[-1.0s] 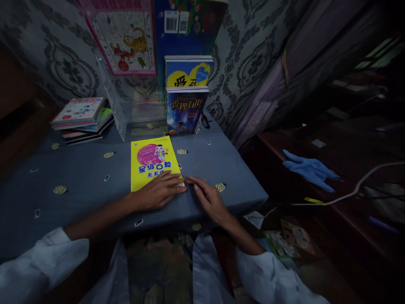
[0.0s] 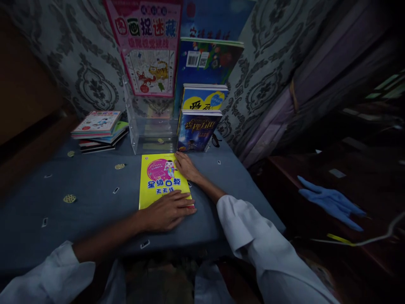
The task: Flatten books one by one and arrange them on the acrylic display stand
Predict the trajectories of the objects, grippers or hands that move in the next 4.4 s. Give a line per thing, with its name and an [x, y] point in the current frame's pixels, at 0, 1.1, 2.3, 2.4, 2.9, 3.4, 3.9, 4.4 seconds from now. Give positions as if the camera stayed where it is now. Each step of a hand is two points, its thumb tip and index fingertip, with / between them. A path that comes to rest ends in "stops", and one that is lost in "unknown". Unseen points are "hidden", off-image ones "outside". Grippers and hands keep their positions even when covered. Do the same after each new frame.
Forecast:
left hand: [184, 217]/[196, 212] [181, 202]/[183, 188] [157, 185]/[157, 172] [157, 185]/[158, 172] [157, 185]/[157, 172] [157, 185]/[158, 172] [157, 185]/[157, 172] [150, 169]/[149, 168]
right hand: [174, 160]/[172, 154] [179, 195]/[177, 180] [145, 233]/[150, 200] [154, 235]/[157, 200] [179, 224]/[176, 199] [170, 168]/[172, 159] [173, 198]/[176, 181] [176, 205]/[175, 185]

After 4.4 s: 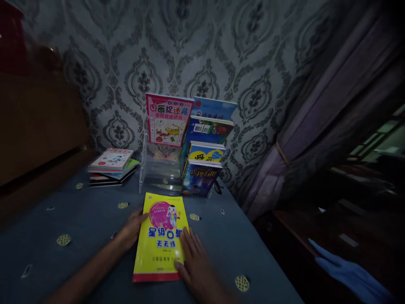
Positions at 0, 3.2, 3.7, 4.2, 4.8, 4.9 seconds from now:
yellow workbook with pink circle: [162, 231] [155, 102] [159, 103] [164, 113] [167, 117] [167, 117]
left hand: [154, 212]/[152, 210] [140, 101]/[139, 96] [147, 99]/[144, 100] [155, 106]/[152, 105] [155, 107]/[155, 109] [155, 107]/[156, 110]

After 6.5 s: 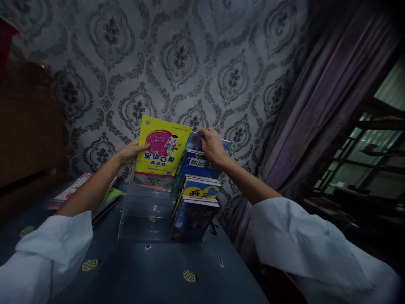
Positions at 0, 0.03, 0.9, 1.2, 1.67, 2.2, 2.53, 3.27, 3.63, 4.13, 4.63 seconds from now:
small white picture book with pink border: [75, 189] [75, 189] [75, 189] [75, 189] [75, 189] [75, 189] [75, 189] [77, 199] [74, 204] [73, 208] [74, 217]
left hand: [153, 146]/[155, 146] [153, 146]/[155, 146] [152, 145]/[154, 145] [152, 145]/[154, 146] [136, 145]/[136, 142] [93, 212]/[93, 193] [73, 213]/[87, 200] [82, 204]/[77, 206] [81, 217]/[85, 213] [65, 206]/[51, 210] [62, 217]/[50, 222]
right hand: [202, 138]/[195, 134] [203, 138]/[195, 135] [188, 134]/[184, 125] [188, 133]/[183, 130] [188, 131]/[187, 123] [157, 216]/[144, 207] [139, 272]/[129, 264] [134, 285]/[122, 284] [134, 286]/[122, 285] stops

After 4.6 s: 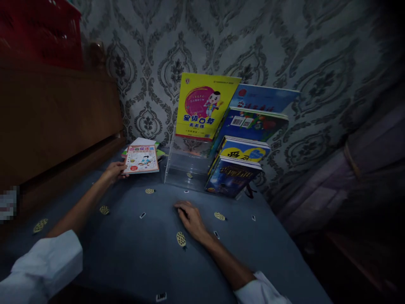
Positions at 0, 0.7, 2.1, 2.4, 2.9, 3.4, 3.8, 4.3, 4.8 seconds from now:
small white picture book with pink border: [141, 159] [141, 205] [222, 245] stops
left hand: [132, 162]/[127, 165] [124, 217]/[121, 213] [182, 224]/[179, 205] [210, 231]/[200, 210] [213, 216]/[209, 205] [211, 216]/[206, 204] [213, 217]/[207, 208] stops
right hand: [179, 210]/[171, 207] [178, 208]/[172, 204] [216, 211]/[209, 203] [227, 216]/[223, 206] [232, 215]/[228, 205] [230, 213]/[226, 203] [229, 217]/[226, 207] [228, 217]/[224, 206] [216, 223]/[207, 207]

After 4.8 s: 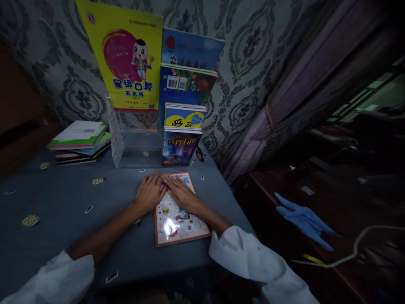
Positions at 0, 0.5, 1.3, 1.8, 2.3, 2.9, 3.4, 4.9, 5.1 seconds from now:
left hand: [165, 186]/[164, 180] [164, 186]/[163, 178] [168, 187]/[169, 176] [180, 189]/[181, 177] [182, 190]/[183, 176] [184, 189]/[185, 176] [190, 199]/[196, 188] [198, 232]/[211, 229] [199, 233]/[211, 232]
right hand: [170, 191]/[161, 180] [172, 189]/[169, 177] [186, 181]/[181, 173] [190, 176]/[184, 169] [190, 176]/[183, 169] [191, 175]/[185, 169] [191, 175]/[184, 170] [191, 191]/[182, 184] [195, 206]/[185, 196]

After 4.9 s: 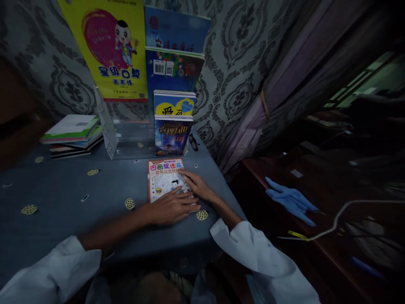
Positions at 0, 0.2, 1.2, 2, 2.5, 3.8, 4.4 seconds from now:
small white picture book with pink border: [168, 186] [168, 186] [168, 186] [168, 186] [168, 186] [168, 186] [163, 197]
left hand: [189, 214]/[201, 210] [190, 214]/[202, 213] [151, 172]/[153, 163] [141, 217]/[155, 205] [140, 230]/[155, 219] [153, 173]/[158, 167] [146, 178]/[150, 172]
right hand: [183, 177]/[176, 172] [187, 191]/[178, 183] [181, 216]/[178, 192] [181, 214]/[177, 192] [159, 235]/[155, 208] [189, 229]/[186, 208] [184, 243]/[185, 213]

